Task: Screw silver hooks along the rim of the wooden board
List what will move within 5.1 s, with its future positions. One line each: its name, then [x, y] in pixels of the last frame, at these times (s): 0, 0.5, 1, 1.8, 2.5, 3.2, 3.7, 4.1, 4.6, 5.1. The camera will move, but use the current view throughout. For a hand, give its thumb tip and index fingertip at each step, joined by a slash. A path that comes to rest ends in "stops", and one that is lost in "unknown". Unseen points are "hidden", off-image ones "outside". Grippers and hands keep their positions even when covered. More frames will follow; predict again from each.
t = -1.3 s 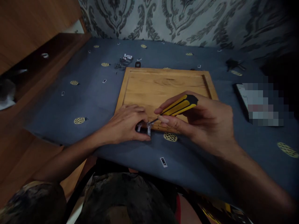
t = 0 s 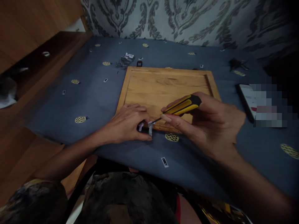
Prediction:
yellow and black screwdriver: [179, 108] [189, 106] [185, 105] [181, 108] [180, 107] [188, 106] [184, 107] [193, 103] [184, 106] [183, 107]
right hand: [155, 119]/[169, 119] [162, 108]/[175, 114] [161, 108]/[174, 115] [158, 116]/[172, 120] [157, 113]/[172, 117] [168, 107]/[175, 112] [166, 108]/[174, 116] [168, 104]/[179, 111] [165, 108]/[178, 117] [159, 114]/[165, 104]

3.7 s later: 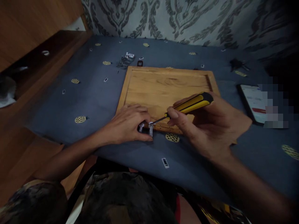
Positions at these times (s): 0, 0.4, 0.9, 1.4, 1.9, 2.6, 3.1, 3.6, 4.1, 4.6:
yellow and black screwdriver: [185, 107] [195, 104] [186, 106] [185, 108] [183, 109] [182, 109] [181, 111] [180, 111] [205, 105] [186, 108]
right hand: [167, 109]/[175, 117] [170, 104]/[180, 112] [166, 108]/[179, 118] [160, 115]/[166, 105] [161, 118]/[173, 120] [160, 119]/[165, 115] [153, 120]/[168, 120] [153, 119]/[167, 119] [175, 101]/[185, 111] [159, 109]/[169, 113]

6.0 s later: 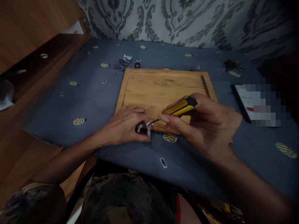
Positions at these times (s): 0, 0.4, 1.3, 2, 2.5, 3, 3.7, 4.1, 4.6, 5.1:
yellow and black screwdriver: [176, 110] [175, 109] [183, 106] [179, 106] [176, 109] [178, 109] stops
left hand: [148, 138]/[146, 127] [148, 138]/[146, 127] [148, 138]/[145, 128] [148, 139]/[145, 128] [136, 108]/[131, 102] [138, 142]/[135, 120] [141, 138]/[138, 123] [142, 139]/[138, 123] [124, 128]/[121, 111] [127, 136]/[125, 115]
right hand: [155, 119]/[169, 119] [155, 117]/[169, 119] [162, 106]/[178, 118] [161, 107]/[176, 118] [158, 110]/[175, 121] [160, 109]/[177, 121] [160, 110]/[176, 122] [160, 110]/[178, 123] [161, 111]/[175, 121] [162, 110]/[176, 121]

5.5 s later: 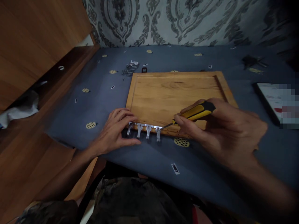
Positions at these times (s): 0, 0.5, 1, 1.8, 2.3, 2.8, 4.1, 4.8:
yellow and black screwdriver: [192, 114] [191, 114] [191, 114] [190, 113] [190, 112] [189, 113] [194, 108] [201, 106]
left hand: [142, 144]/[139, 121] [143, 142]/[139, 122] [143, 143]/[139, 122] [110, 89]/[112, 90] unknown

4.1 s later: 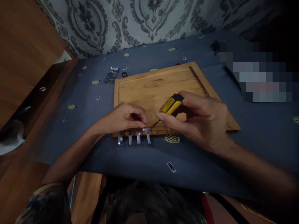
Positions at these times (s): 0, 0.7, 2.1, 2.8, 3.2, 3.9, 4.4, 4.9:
left hand: [147, 126]/[143, 126] [148, 132]/[148, 134] [152, 133]/[148, 134] [151, 132]/[146, 135] [150, 133]/[147, 134] [150, 133]/[147, 132] [156, 135]/[148, 134] [148, 135]/[143, 125]
right hand: [151, 111]/[171, 120] [151, 109]/[176, 118] [154, 110]/[169, 118] [157, 113]/[179, 123] [157, 112]/[177, 124] [155, 110]/[173, 120] [152, 111]/[181, 119] [150, 113]/[177, 120]

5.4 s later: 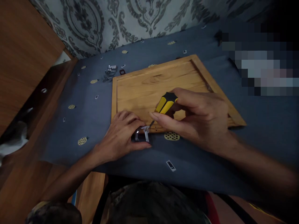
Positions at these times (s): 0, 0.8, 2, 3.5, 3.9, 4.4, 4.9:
yellow and black screwdriver: [164, 107] [174, 102] [166, 110] [164, 111] [156, 109] [158, 109] [154, 109]
left hand: [151, 146]/[147, 127] [152, 147]/[147, 131] stops
right hand: [144, 111]/[173, 119] [148, 107]/[176, 117] [147, 118]/[161, 122] [141, 121]/[161, 123] [139, 127]/[146, 117] [137, 121]/[163, 117] [134, 122]/[156, 116]

